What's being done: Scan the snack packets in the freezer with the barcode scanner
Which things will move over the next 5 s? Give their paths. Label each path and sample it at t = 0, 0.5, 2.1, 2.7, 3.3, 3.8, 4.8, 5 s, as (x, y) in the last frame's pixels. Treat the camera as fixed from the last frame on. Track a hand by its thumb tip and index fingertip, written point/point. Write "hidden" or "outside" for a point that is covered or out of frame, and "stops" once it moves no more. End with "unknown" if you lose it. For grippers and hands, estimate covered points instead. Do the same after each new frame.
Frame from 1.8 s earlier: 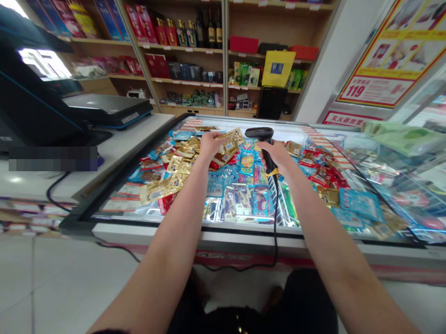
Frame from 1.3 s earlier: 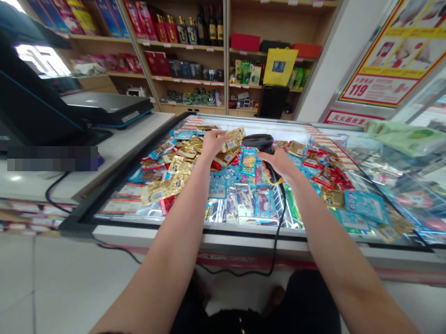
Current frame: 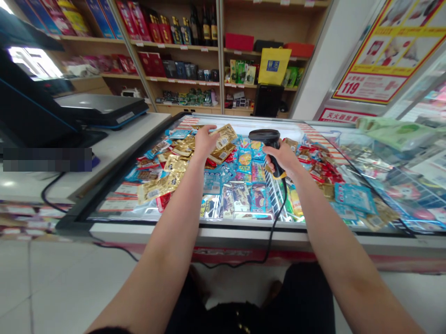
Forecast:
black corded barcode scanner: (270, 147) (283, 149) (287, 151) (288, 153) (277, 150) (277, 153) (312, 153) (310, 152)
gold snack packet: (224, 138) (229, 148) (219, 149) (219, 149) (219, 149) (219, 149) (219, 149) hidden
gold snack packet: hidden hidden (259, 139) (263, 137) (243, 137) (223, 144) stops
left hand: (217, 135)/(217, 128) (228, 141)/(224, 135) (252, 140)/(251, 139) (254, 139)/(252, 138) (231, 135)/(231, 130) (217, 146)/(211, 140) (282, 156)/(274, 153) (276, 152)/(271, 148)
right hand: (262, 151)/(268, 150) (274, 151)/(279, 152) (280, 155)/(286, 155) (281, 159)/(288, 164) (270, 154)/(276, 155) (269, 157)/(275, 158) (301, 154)/(308, 157) (300, 154)/(307, 157)

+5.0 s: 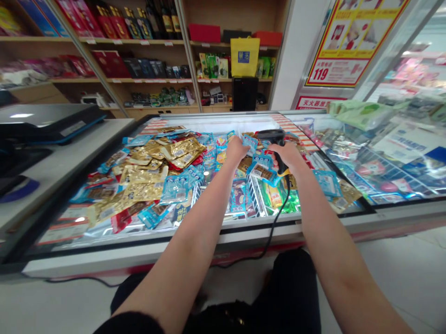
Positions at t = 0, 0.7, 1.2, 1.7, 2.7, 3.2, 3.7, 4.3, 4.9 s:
black corded barcode scanner: (276, 145) (259, 150) (258, 151) (255, 150) (260, 150) (280, 148) (275, 146) (265, 149) (265, 149)
blue snack packet: (251, 144) (230, 140) (229, 138) (229, 139) (192, 140) (187, 151) stops
gold snack packet: (245, 164) (245, 164) (245, 164) (245, 164) (245, 164) (245, 164) (243, 151) (236, 145) (236, 143)
left hand: (247, 148)/(242, 145) (228, 147)/(223, 142) (227, 146)/(222, 141) (226, 147)/(222, 141) (194, 144)/(182, 137) (255, 163)/(246, 155) (241, 154)/(238, 147) (229, 145)/(231, 138) (228, 145)/(230, 137)
right hand: (267, 148)/(274, 150) (250, 153)/(257, 158) (250, 155)/(256, 162) (247, 155)/(253, 159) (253, 152)/(258, 155) (271, 148)/(275, 152) (268, 147)/(273, 152) (258, 151)/(261, 155) (258, 152)/(261, 157)

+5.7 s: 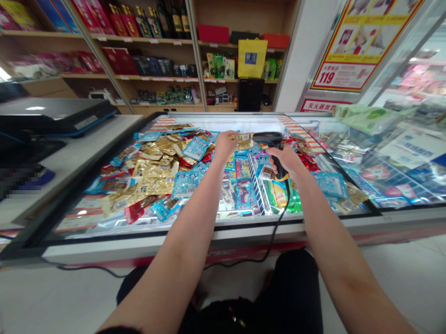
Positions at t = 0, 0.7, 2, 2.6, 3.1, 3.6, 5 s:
gold snack packet: (243, 141) (243, 139) (239, 138) (240, 138) (232, 139) (227, 181) (227, 181)
left hand: (235, 141)/(238, 134) (234, 140)/(238, 133) (231, 140)/(235, 132) (232, 140)/(236, 133) (224, 139)/(225, 131) (209, 163)/(198, 145) unknown

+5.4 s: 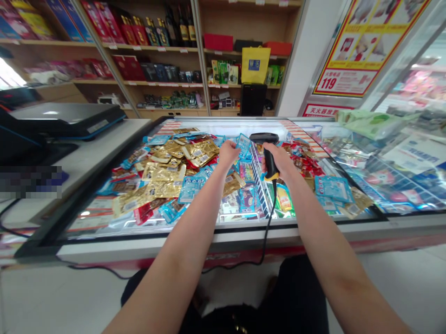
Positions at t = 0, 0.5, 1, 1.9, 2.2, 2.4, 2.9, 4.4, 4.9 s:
black corded barcode scanner: (268, 149) (270, 150) (273, 150) (292, 149) (299, 148) (296, 148) (296, 150) (269, 153) (271, 154)
blue snack packet: (243, 147) (243, 146) hidden hidden (228, 164) stops
right hand: (263, 145)/(265, 153) (266, 144)/(267, 155) (269, 144)/(271, 155) (289, 143)/(289, 152) (295, 143)/(294, 150) (294, 143)/(293, 150) (293, 144)/(292, 151) (263, 151)/(267, 164) (265, 152)/(269, 162)

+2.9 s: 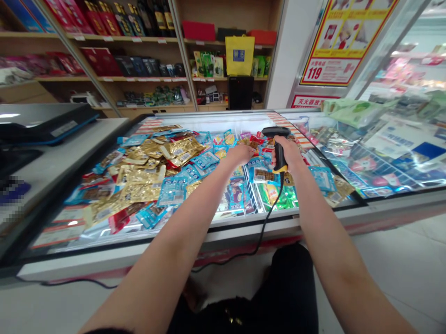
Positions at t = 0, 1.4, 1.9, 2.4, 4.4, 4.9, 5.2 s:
black corded barcode scanner: (278, 143) (250, 148) (253, 149) (254, 148) (276, 145) stops
red snack packet: (254, 148) hidden hidden (225, 134) (215, 151) stops
gold snack packet: hidden (242, 153) (242, 153) (242, 153) (257, 146) (250, 145) (246, 144)
right hand: (275, 137)/(275, 145) (245, 147)/(250, 159) (247, 147)/(252, 157) (249, 147)/(253, 157) (272, 141)/(272, 148) (272, 141)/(273, 148) (268, 142)/(271, 150)

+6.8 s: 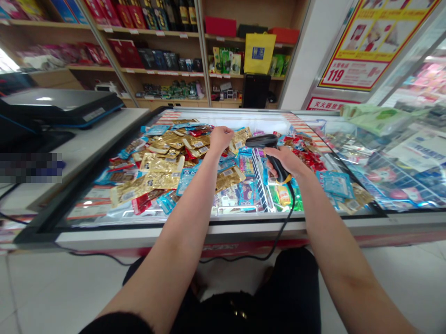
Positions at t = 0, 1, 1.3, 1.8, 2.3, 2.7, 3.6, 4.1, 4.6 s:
black corded barcode scanner: (269, 150) (280, 147) (291, 146) (300, 145) (296, 145) (279, 148) (270, 152) (271, 151) (279, 149)
gold snack packet: (240, 138) (225, 144) (218, 146) (218, 146) (218, 146) (218, 146) hidden hidden hidden
gold snack packet: hidden (266, 148) (266, 148) (269, 146) (265, 142) (247, 141) (241, 139) (240, 139) (221, 144)
left hand: (232, 134)/(233, 134) (219, 147)/(214, 138) (236, 142)/(232, 139) (273, 152)/(263, 145) (254, 142)/(255, 144) (238, 138)/(239, 138) (231, 136)/(233, 136) (230, 134)/(231, 134) (208, 130)/(204, 124)
right hand: (263, 152)/(271, 161) (276, 143)/(279, 152) (286, 143)/(287, 150) (294, 141)/(295, 148) (290, 142)/(292, 150) (271, 147)/(277, 154) (264, 154)/(272, 164) (265, 153)/(273, 164) (274, 146)/(277, 155)

